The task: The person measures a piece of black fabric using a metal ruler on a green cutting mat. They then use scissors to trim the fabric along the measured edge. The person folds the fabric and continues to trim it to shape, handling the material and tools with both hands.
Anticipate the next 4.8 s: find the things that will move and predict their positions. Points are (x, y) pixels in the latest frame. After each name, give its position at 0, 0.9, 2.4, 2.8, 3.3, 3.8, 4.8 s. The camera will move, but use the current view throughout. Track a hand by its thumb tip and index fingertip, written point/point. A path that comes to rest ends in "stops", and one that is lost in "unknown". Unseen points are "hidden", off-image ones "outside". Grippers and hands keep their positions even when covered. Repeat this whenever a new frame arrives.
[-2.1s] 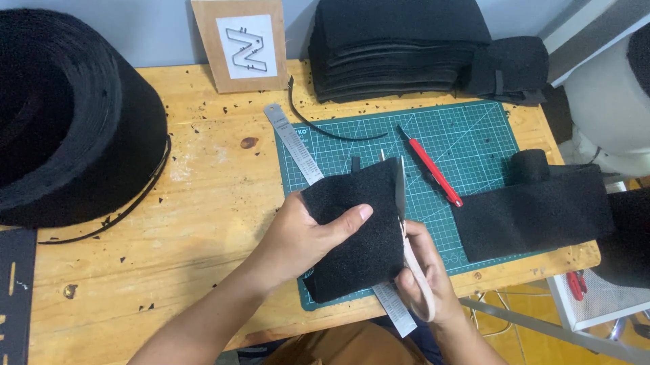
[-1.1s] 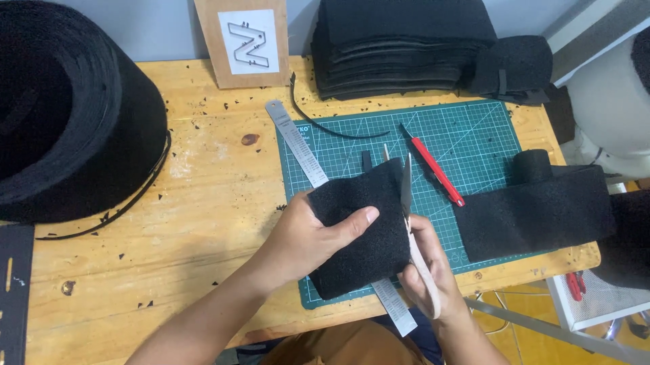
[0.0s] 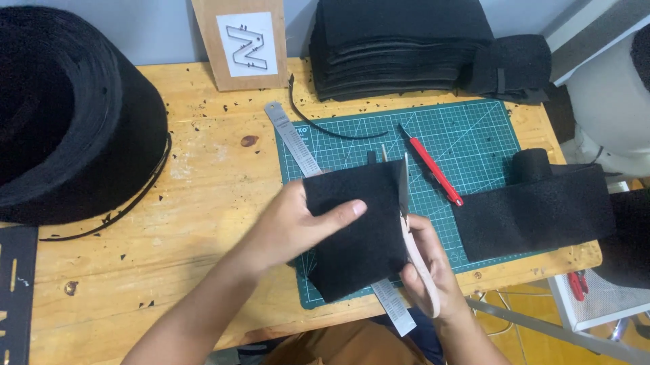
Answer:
black fabric piece: (355, 231) (351, 244) (351, 232) (347, 231) (344, 232) (342, 234) (347, 251)
scissors with beige handles: (405, 228) (395, 231) (439, 267) (441, 273) (422, 264) (407, 247) (399, 242)
left hand: (361, 210)/(357, 205) (374, 186)/(371, 187) (344, 161)/(334, 156) (346, 164)/(339, 159) (350, 170)/(346, 167) (358, 178)/(351, 178) (365, 204)/(359, 177)
right hand: (406, 271)/(391, 224) (402, 269)/(378, 228) (459, 313)/(431, 259) (462, 318)/(430, 264) (447, 315)/(410, 258) (430, 302)/(395, 250) (417, 291)/(384, 247)

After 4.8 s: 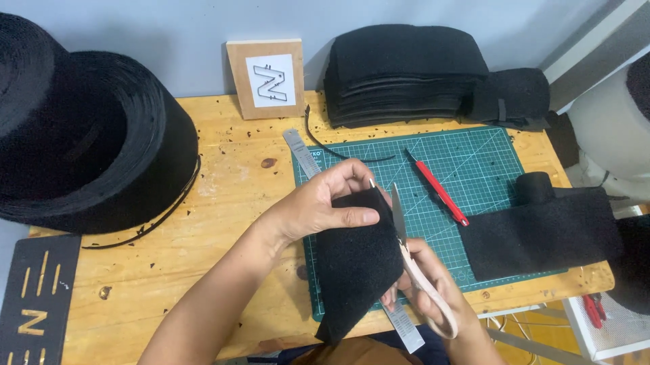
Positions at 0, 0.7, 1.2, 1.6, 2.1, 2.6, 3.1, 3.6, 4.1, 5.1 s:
black fabric piece: (357, 260) (354, 259) (354, 260) (352, 262) (350, 262) (349, 262) (348, 261) (347, 261) (348, 259) (339, 248)
scissors with beige handles: (405, 253) (399, 253) (399, 258) (398, 259) (397, 263) (396, 261) (395, 260) (394, 256) (396, 254) (382, 235)
left hand: (374, 217)/(369, 193) (373, 220)/(383, 215) (374, 224)/(387, 220) (371, 225)/(372, 223) (370, 229)/(376, 224) (370, 229)/(374, 223) (368, 231)/(376, 224) (370, 233)/(378, 226) (371, 228)/(385, 222) (361, 213)/(371, 207)
right hand: (422, 298)/(392, 259) (412, 300)/(389, 257) (409, 302)/(388, 257) (407, 302)/(388, 262) (408, 305)/(387, 258) (402, 301)/(388, 258) (399, 300)/(385, 258) (402, 300)/(386, 258) (404, 297)/(389, 257) (391, 276)/(378, 248)

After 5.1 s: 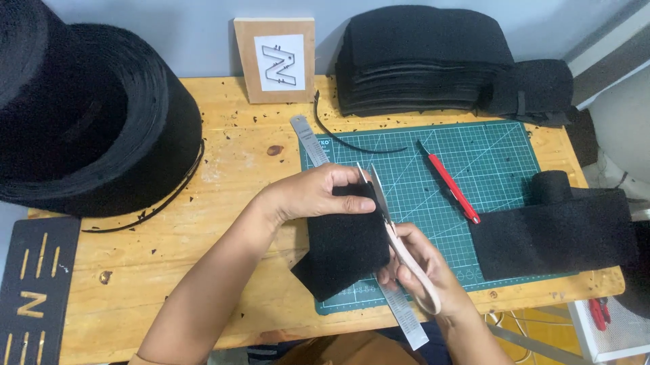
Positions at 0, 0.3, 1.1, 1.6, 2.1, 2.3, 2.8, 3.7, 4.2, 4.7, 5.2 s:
scissors with beige handles: (391, 230) (388, 227) (391, 223) (388, 218) (388, 217) (389, 216) (390, 217) stops
left hand: (370, 206)/(380, 200) (369, 206)/(378, 202) (371, 199)/(385, 194) (370, 197)/(381, 193) (371, 197)/(384, 194) (373, 197)/(386, 192) (373, 198)/(377, 200) (374, 199)/(388, 178) (376, 194)/(383, 184) (376, 195)/(382, 187) (376, 197)/(381, 190)
right hand: (398, 273)/(386, 242) (399, 271)/(384, 240) (398, 267)/(384, 234) (394, 260)/(383, 234) (392, 258)/(381, 233) (393, 259)/(383, 231) (399, 261)/(385, 226) (410, 260)/(388, 229) (409, 260)/(388, 226) (402, 261)/(387, 228) (401, 262)/(388, 227)

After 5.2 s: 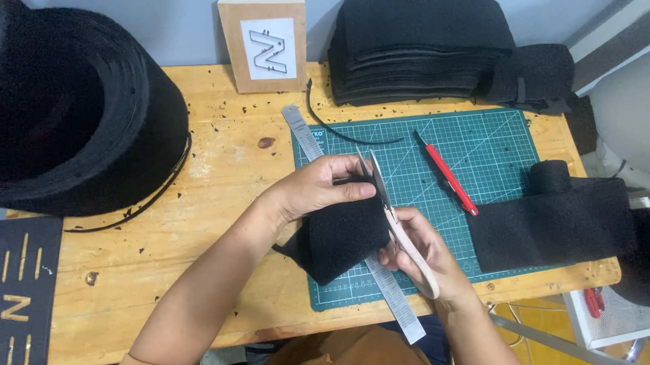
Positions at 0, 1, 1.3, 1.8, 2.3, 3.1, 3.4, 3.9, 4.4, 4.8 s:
scissors with beige handles: (390, 214) (398, 210) (398, 209) (398, 208) (399, 208) (400, 208) (398, 206) (400, 206) (400, 208) (412, 181)
left hand: (372, 191)/(377, 183) (380, 187)/(377, 186) (381, 189)/(378, 187) (382, 193)/(380, 189) (384, 193)/(381, 190) (385, 192)/(384, 190) (385, 194)/(383, 191) (387, 194)/(385, 193) (385, 190)/(383, 190) (385, 185)/(384, 185)
right hand: (398, 258)/(384, 222) (395, 249)/(394, 209) (392, 248)/(392, 208) (393, 246)/(392, 207) (395, 248)/(393, 210) (394, 246)/(393, 208) (392, 245)/(391, 211) (404, 249)/(394, 210) (395, 248)/(395, 207) (406, 218)/(410, 194)

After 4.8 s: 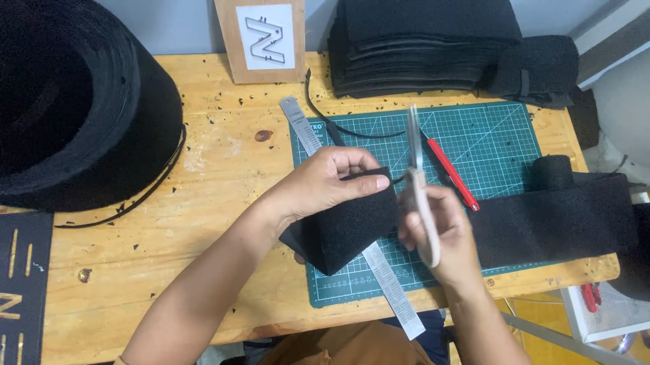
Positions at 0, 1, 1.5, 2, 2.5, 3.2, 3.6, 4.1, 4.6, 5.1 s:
black fabric piece: (351, 221) (335, 186) (312, 158) (336, 145) (348, 139) (311, 137) (290, 167) (312, 189) (327, 206) (269, 151)
scissors with beige handles: (416, 178) (416, 160) (426, 162) stops
tapered black fabric offcut: (336, 135) (336, 135) (336, 135) (336, 135) (336, 135) (336, 135) hidden hidden hidden (336, 200)
left hand: (388, 183)/(386, 182) (339, 128)/(341, 130) (234, 94)/(233, 88) (250, 129)/(252, 119) (260, 121)/(261, 113) (249, 120)/(233, 106) (241, 115)/(228, 104) (300, 152)/(291, 123) (311, 159)/(313, 138) (244, 122)/(241, 104)
right hand: (408, 216)/(413, 191) (428, 192)/(431, 161) (382, 174)/(380, 163) (418, 130)/(420, 121) (432, 120)/(434, 113) (393, 150)/(399, 143) (363, 219)/(355, 209) (342, 203)/(347, 182) (344, 183)/(358, 153) (334, 218)/(327, 190)

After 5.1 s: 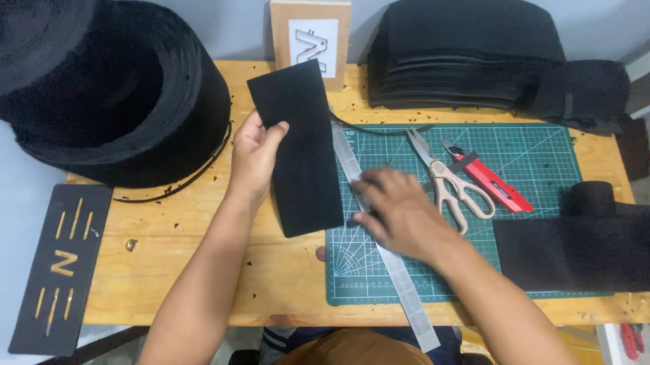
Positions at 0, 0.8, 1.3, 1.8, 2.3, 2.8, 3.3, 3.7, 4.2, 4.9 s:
black fabric piece: (303, 150) (325, 166) (322, 158) (326, 161) (330, 164) (334, 167) (339, 172) (339, 171) (341, 173) (349, 179)
thin curved black fabric strip: (361, 129) (361, 129) (361, 129) (378, 123) (417, 205) (487, 317) (488, 310) (490, 323) (486, 330) hidden
tapered black fabric offcut: (361, 198) (473, 141) (519, 116) (459, 116) (460, 149) (531, 329) (526, 323) (528, 339) (580, 321) hidden
left hand: (283, 121)/(282, 105) (309, 135)/(307, 114) (304, 133)/(302, 123) (306, 134)/(302, 114) (312, 137)/(309, 112) (318, 141)/(318, 120) (323, 145)/(323, 124) (323, 145)/(324, 124) (325, 146)/(326, 127) (334, 152)/(336, 142)
right hand: (357, 218)/(353, 192) (503, 117)/(465, 121) (500, 102)/(485, 95) (385, 136)/(388, 131) (448, 179)/(453, 165) (504, 335)/(513, 330) (504, 343)/(506, 345) (490, 338)/(482, 312) (498, 346)/(493, 335) (384, 240)/(405, 180)

